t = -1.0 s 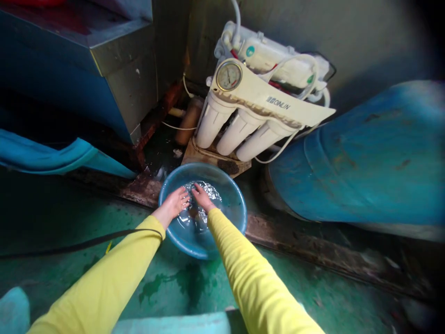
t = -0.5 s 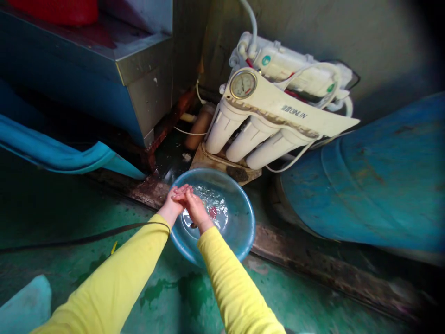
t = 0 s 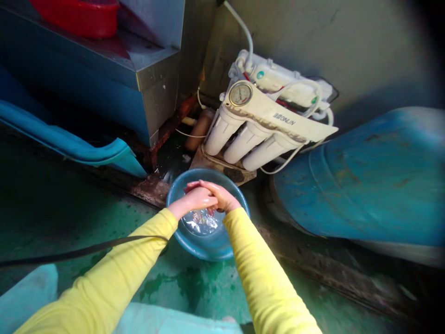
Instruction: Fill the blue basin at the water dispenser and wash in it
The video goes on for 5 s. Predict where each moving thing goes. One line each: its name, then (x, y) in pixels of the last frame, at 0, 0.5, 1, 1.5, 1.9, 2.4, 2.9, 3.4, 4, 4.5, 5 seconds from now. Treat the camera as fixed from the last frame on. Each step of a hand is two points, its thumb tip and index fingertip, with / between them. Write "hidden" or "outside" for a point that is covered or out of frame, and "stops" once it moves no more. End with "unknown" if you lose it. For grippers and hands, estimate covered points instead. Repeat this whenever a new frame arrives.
right hand: (200, 181)/(190, 186) (199, 190)/(194, 190) (202, 185)/(190, 187) (294, 86)/(226, 96) unknown

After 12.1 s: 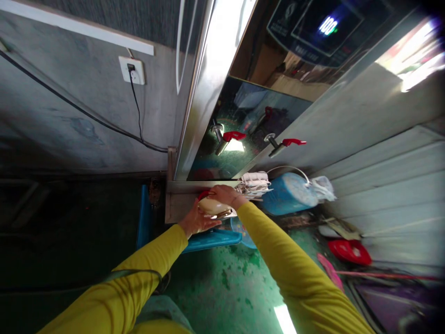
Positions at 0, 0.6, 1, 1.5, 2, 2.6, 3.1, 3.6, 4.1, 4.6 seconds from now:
cream enamel bowl with dark rim: (213, 207) (205, 182) (207, 174) stops
pair of wooden chopsticks: hidden hidden (298, 120) (291, 105) (291, 107) (290, 108) stops
right hand: (207, 197)/(211, 198) (250, 150)/(252, 134) (240, 136)/(241, 137) (230, 121)/(233, 124) stops

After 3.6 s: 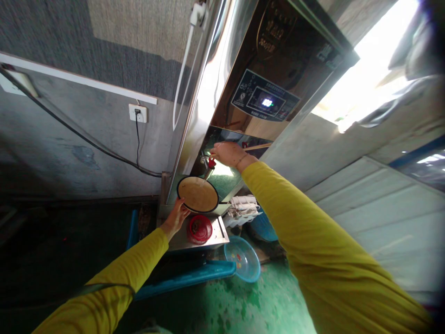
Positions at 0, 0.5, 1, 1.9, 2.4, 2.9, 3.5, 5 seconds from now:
cream enamel bowl with dark rim: (197, 195) (198, 194) (198, 194) (200, 194) (200, 194) (184, 196) (63, 227) hidden
pair of wooden chopsticks: (250, 148) (250, 148) (250, 149) (250, 149) (251, 150) (245, 203) (107, 308) hidden
left hand: (184, 199)/(186, 197) (185, 199)/(187, 197) (185, 199)/(187, 196) (186, 198)/(188, 196) (186, 197)/(189, 196) (168, 202)/(173, 199) (11, 253)/(42, 238) unknown
right hand: (211, 156)/(215, 157) (211, 156)/(216, 157) (211, 156)/(215, 157) (211, 155)/(214, 156) (213, 157)/(217, 158) (240, 165)/(236, 175) outside unknown

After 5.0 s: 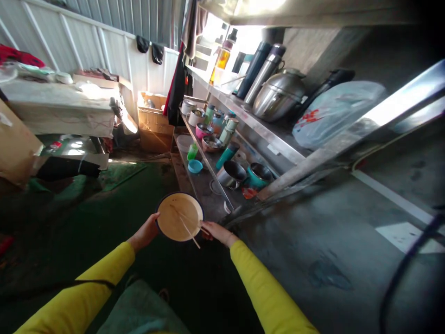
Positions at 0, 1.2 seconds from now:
cream enamel bowl with dark rim: (180, 217) (204, 182)
pair of wooden chopsticks: (186, 227) (202, 185)
left hand: (161, 212)/(169, 211) (132, 190)/(127, 199)
right hand: (199, 219)/(200, 229) (201, 188)/(200, 190)

